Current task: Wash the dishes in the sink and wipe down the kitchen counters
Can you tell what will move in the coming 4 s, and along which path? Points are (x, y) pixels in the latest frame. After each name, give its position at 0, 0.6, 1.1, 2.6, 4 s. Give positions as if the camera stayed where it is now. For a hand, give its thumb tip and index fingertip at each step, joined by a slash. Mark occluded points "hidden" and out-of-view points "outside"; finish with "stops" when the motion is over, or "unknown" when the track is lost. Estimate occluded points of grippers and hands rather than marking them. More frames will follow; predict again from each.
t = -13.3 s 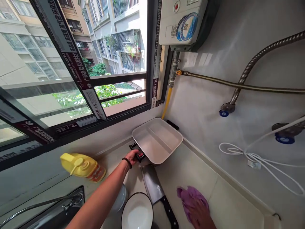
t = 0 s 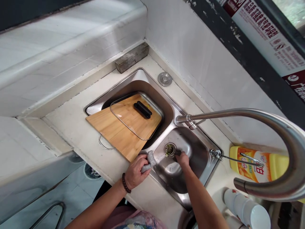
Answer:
steel wool scourer: (177, 153) (175, 165) (159, 157) (183, 143) (183, 150)
left hand: (149, 167)/(149, 167) (150, 167)/(149, 167) (150, 166)/(150, 166) (147, 163)/(149, 160) (148, 163)/(150, 161)
right hand: (177, 155)/(179, 153) (172, 157)/(173, 159) (158, 160)/(159, 155) (181, 147)/(184, 144) (169, 159)/(166, 159)

